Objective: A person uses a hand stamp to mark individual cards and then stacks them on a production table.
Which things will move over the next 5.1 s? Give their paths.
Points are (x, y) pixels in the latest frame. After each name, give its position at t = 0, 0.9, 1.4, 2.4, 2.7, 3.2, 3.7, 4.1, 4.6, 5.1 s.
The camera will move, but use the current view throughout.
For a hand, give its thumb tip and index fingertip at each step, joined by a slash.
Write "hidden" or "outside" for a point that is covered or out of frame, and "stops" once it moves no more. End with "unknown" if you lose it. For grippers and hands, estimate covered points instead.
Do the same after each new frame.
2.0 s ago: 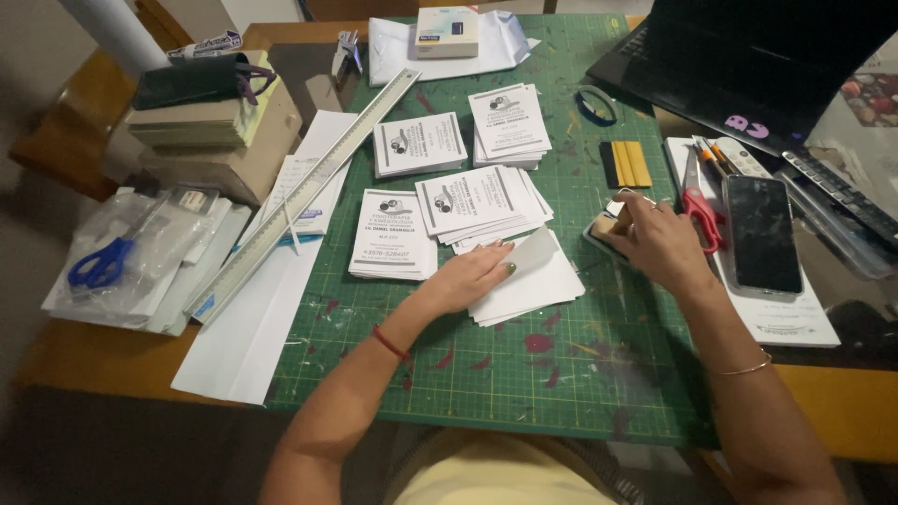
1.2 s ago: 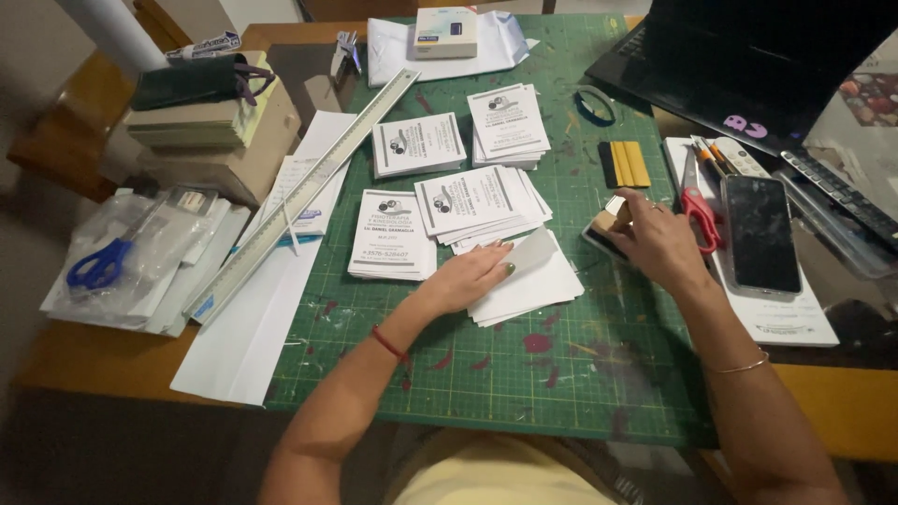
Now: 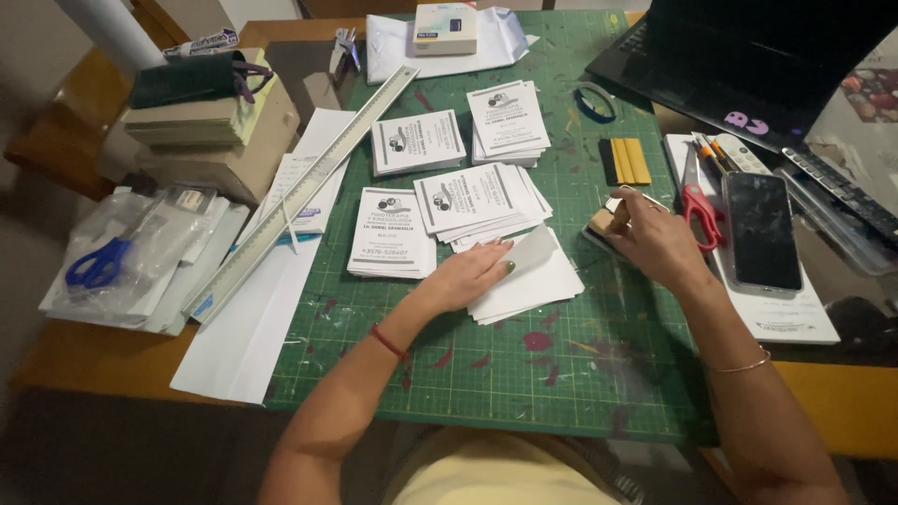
wooden hand stamp: (605, 222) (611, 216) (611, 220) (610, 215) (609, 217) (608, 220) (609, 222) (609, 223) (611, 224) (549, 265)
left hand: (507, 267)/(512, 249) (506, 267)/(513, 250) (507, 266)/(512, 249) (504, 268)/(512, 248) (505, 267)/(512, 250) (506, 266)/(511, 249) (509, 264)/(511, 246) (507, 268)/(511, 248) (505, 264)/(511, 247) (494, 255)/(506, 225)
right hand: (612, 241)/(611, 196) (615, 234)/(617, 187) (616, 239)/(622, 200) (615, 233)/(623, 198) (611, 237)/(621, 199) (618, 227)/(625, 202) (610, 229)/(622, 210) (613, 228)/(622, 208) (622, 222)/(626, 207) (563, 262)/(558, 243)

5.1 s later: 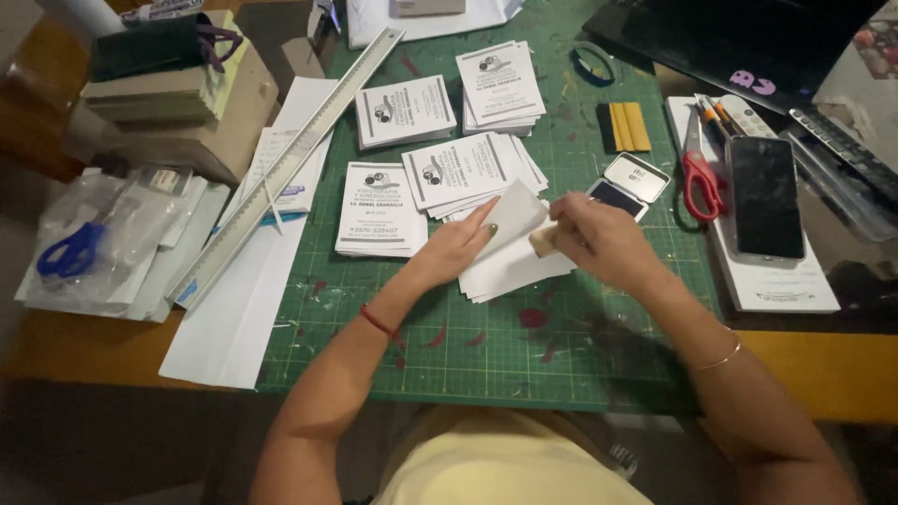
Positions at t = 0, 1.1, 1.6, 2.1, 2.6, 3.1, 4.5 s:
wooden hand stamp: (544, 240) (603, 194) (612, 189) stops
white printed card: (508, 219) (510, 223) (489, 178) (475, 173) stops
left hand: (487, 232)/(499, 199) (495, 233)/(502, 221) (475, 152)/(487, 132) (486, 188)/(484, 169) (382, 158)/(377, 134) (410, 173)/(410, 148) (431, 179)/(437, 162)
right hand: (559, 237)/(554, 217) (615, 191)/(627, 166) (621, 186)/(634, 170) (620, 189)/(632, 175) (620, 184)/(632, 171) stops

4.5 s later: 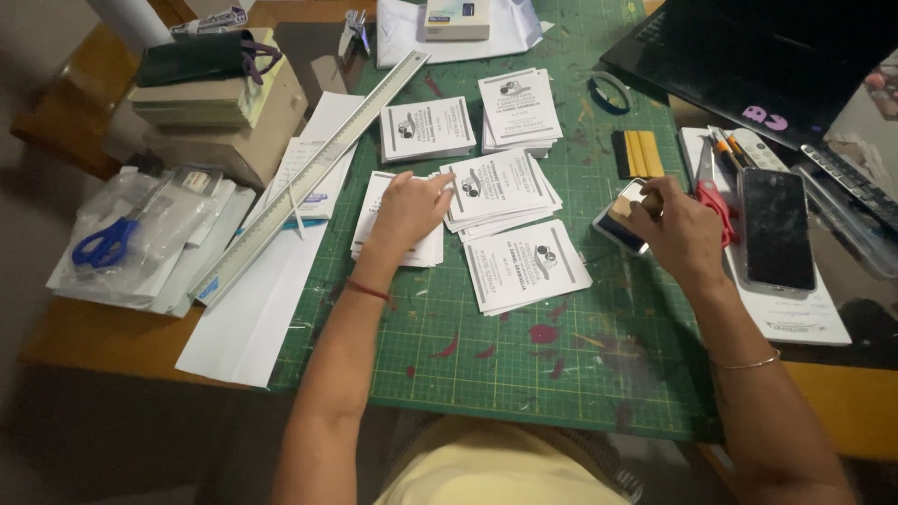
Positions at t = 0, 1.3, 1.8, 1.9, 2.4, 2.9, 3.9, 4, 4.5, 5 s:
white printed card: (491, 185) (493, 185) (496, 185) (497, 184) (501, 184) (500, 186) (505, 194) stops
left hand: (448, 194)/(454, 178) (437, 212)/(445, 211) (453, 202)/(449, 202) (452, 200)/(448, 199) (491, 179)/(475, 153) (503, 190)/(490, 160) (513, 178)/(501, 162) (512, 178)/(503, 163) (512, 178)/(512, 160) (534, 224)/(517, 161)

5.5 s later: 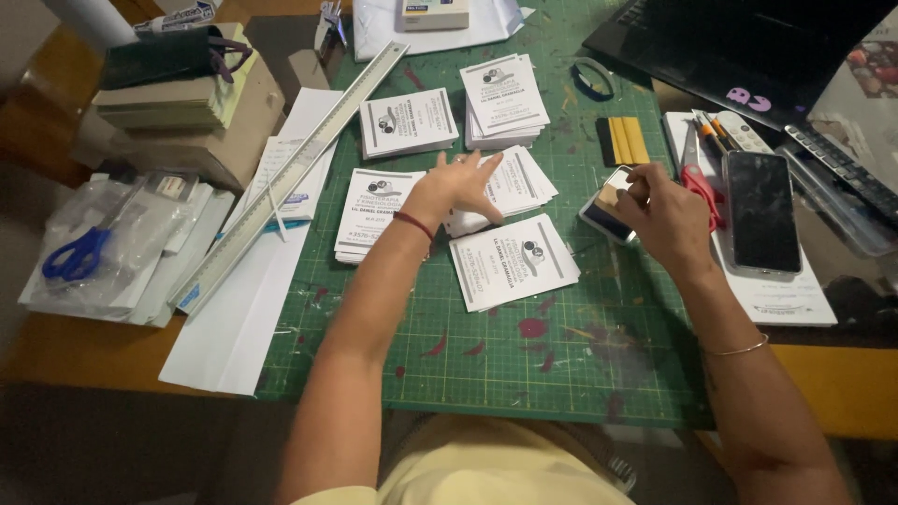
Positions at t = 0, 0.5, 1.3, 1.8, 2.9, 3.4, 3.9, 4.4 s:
left hand: (508, 226)/(502, 154) (490, 220)/(505, 153) (472, 226)/(483, 152) (422, 214)/(422, 214) (455, 225)/(451, 181) (469, 237)/(470, 151) (462, 227)/(470, 154) (466, 225)/(473, 155)

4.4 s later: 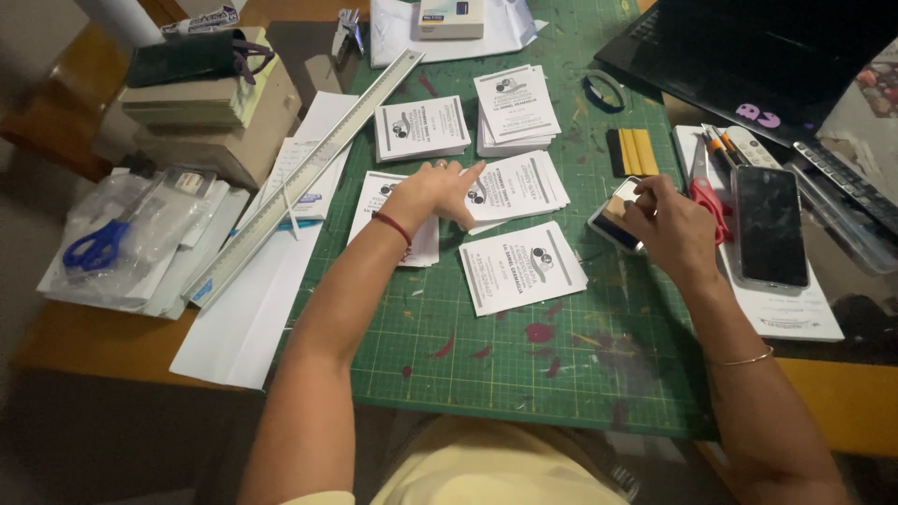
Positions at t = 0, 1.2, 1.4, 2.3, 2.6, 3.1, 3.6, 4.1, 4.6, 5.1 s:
left hand: (475, 231)/(484, 162) (554, 202)/(554, 168) (564, 197)/(557, 175) (557, 223)/(553, 179) (563, 410)/(655, 398) (612, 451)/(680, 381) (526, 326)/(524, 255) (520, 310)/(530, 251) (516, 304)/(530, 248) (521, 277)/(533, 264)

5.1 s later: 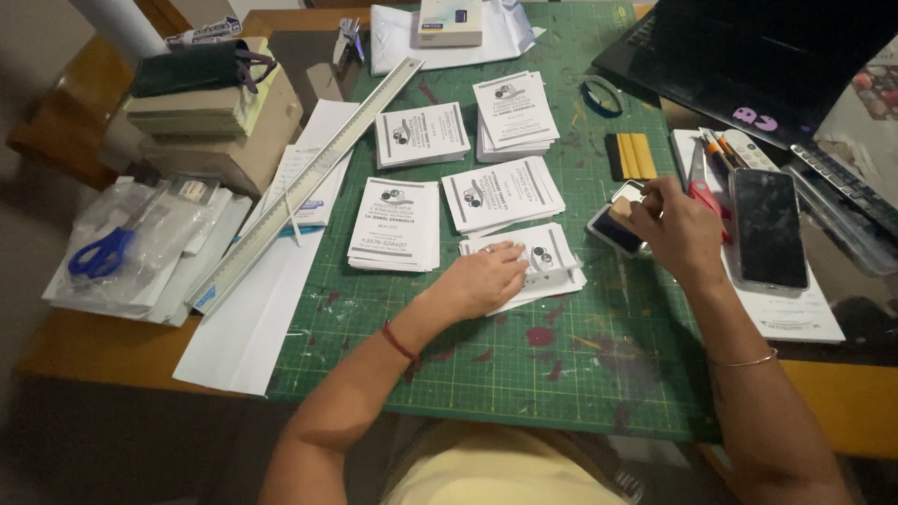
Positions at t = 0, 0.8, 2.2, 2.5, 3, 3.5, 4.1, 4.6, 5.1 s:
wooden hand stamp: (624, 208) (624, 209) (621, 213) (619, 219) (614, 219) (632, 211) (612, 214) (555, 259) (531, 276)
white printed card: (523, 260) (523, 265) (524, 251) (525, 243) (523, 245) (522, 247) (524, 235) (522, 229) (523, 236)
left hand: (521, 278)/(533, 265) (529, 304)/(531, 251) (525, 265)/(538, 228) (516, 264)/(547, 243) (515, 281)/(546, 248) (514, 260)/(526, 245) (504, 250)/(507, 251) (501, 240)/(499, 251) (505, 249)/(503, 250)
right hand: (637, 208)/(646, 192) (634, 211)/(647, 193) (639, 210)/(643, 196) (627, 215)/(637, 204) (610, 219)/(633, 207) (634, 204)/(649, 198) (615, 210)/(634, 203) (566, 252)/(571, 234) (530, 268)/(540, 249)

